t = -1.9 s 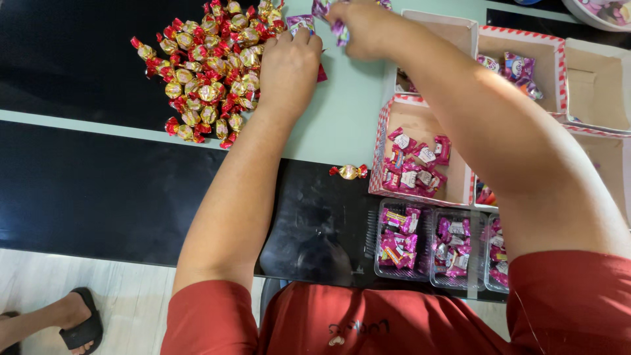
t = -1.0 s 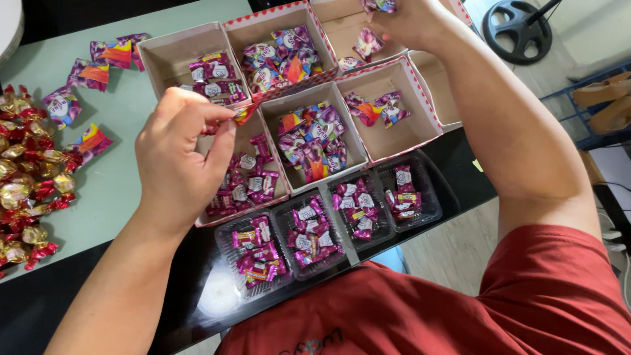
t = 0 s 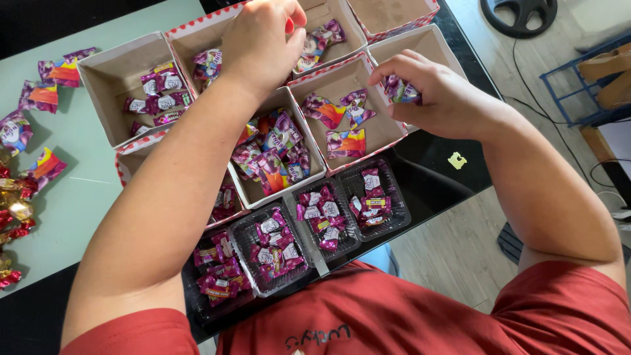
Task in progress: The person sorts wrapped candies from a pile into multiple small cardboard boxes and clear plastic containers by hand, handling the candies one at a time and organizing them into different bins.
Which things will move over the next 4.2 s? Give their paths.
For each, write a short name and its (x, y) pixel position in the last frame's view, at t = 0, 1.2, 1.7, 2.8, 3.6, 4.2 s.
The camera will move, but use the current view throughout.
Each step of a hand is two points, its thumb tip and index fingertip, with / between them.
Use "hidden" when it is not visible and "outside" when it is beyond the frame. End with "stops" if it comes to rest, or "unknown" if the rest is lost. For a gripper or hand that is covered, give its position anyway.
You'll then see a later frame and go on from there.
bunch of purple and orange candy packets: (57, 77) hidden (86, 70) (319, 71) (354, 82) (303, 33)
purple and orange candy packet: (44, 168) (44, 168) (23, 151) (79, 143) (289, 42) (289, 42)
left hand: (300, 27)/(296, 22) (84, 156)/(84, 152) (66, 149)/(64, 151) (76, 151)/(68, 153) (265, 34)/(266, 26) (103, 83)/(104, 75)

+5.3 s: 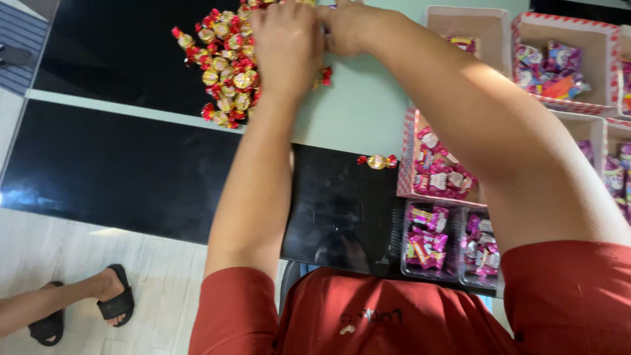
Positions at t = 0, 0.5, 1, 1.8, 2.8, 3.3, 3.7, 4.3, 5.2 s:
purple and white candy packet: (326, 20) (414, 16) hidden hidden hidden hidden hidden hidden hidden
white cardboard box: outside outside outside outside outside (597, 192) (611, 204) outside outside
red checkered cardboard box: outside outside outside outside (621, 148) (590, 134) hidden hidden hidden
clear plastic tray of candies: (429, 240) (429, 240) (429, 240) (429, 240) (429, 240) (429, 240) (429, 240) (401, 212) (375, 194)
clear plastic tray of candies: (481, 248) (481, 248) (481, 248) (481, 248) (481, 248) (481, 248) (481, 248) (457, 235) (432, 217)
clear plastic tray of candies: (513, 255) (513, 255) (513, 255) (513, 255) (513, 255) (513, 255) (513, 255) (513, 255) (471, 231)
clear plastic tray of candies: (567, 271) (567, 271) (567, 271) (567, 271) (567, 271) (567, 271) (567, 271) (553, 251) (526, 238)
left hand: (316, 25)/(308, 18) (341, 30)/(347, 12) (418, 96)/(422, 84) (423, 101)/(422, 93) (411, 100)/(420, 69) (430, 121)/(444, 89) (453, 217)/(474, 181) (425, 281)/(442, 241) (414, 257)/(420, 220)
right hand: (330, 49)/(318, 22) (435, 34)/(426, 27) unknown

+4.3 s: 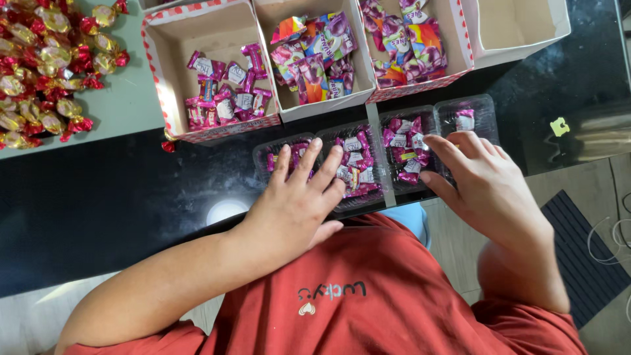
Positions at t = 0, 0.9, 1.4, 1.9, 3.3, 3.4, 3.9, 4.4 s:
gold candy with red ends: (189, 138) (189, 138) (189, 138) (47, 141) hidden hidden hidden hidden
clear plastic tray of candies: (286, 170) (246, 167) (216, 209) stops
clear plastic tray of candies: (350, 166) (312, 162) (283, 197) stops
clear plastic tray of candies: (408, 150) (365, 154) (340, 187) stops
clear plastic tray of candies: (466, 128) (421, 135) hidden hidden (408, 178) stops
bunch of gold and red candies: hidden hidden hidden (65, 77) outside outside (561, 4) (553, 13)
bunch of gold and red candies: hidden hidden hidden hidden (92, 152) (110, 150) (217, 160) (219, 163)
left hand: (337, 228)/(339, 180) (313, 212)/(301, 172) (168, 147)/(140, 114) (73, 139)/(51, 120) (104, 145)/(79, 149) (128, 146)/(101, 146) (236, 158)/(211, 147) (237, 162)/(216, 151)
right hand: (423, 177)/(430, 137) (378, 175)/(383, 138) (302, 176)/(284, 137) (105, 110)/(45, 54) outside outside (546, 16)/outside (532, 34)/(506, 10)

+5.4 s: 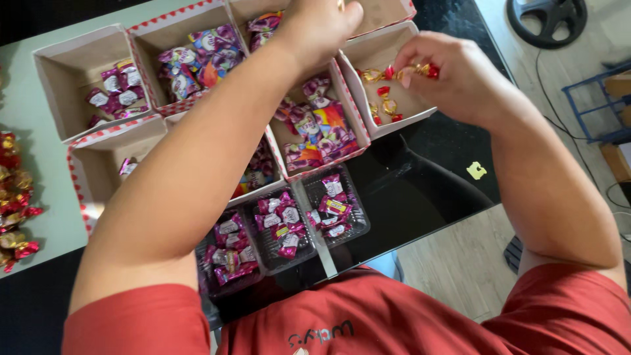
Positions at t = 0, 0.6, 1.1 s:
bunch of gold and red candies: (416, 72) (390, 95) hidden
bunch of gold and red candies: (341, 6) outside hidden
left hand: (355, 7)/(344, 7) (288, 33)/outside outside
right hand: (404, 79)/(400, 64) (409, 68)/(396, 50) (158, 102)/(114, 62)

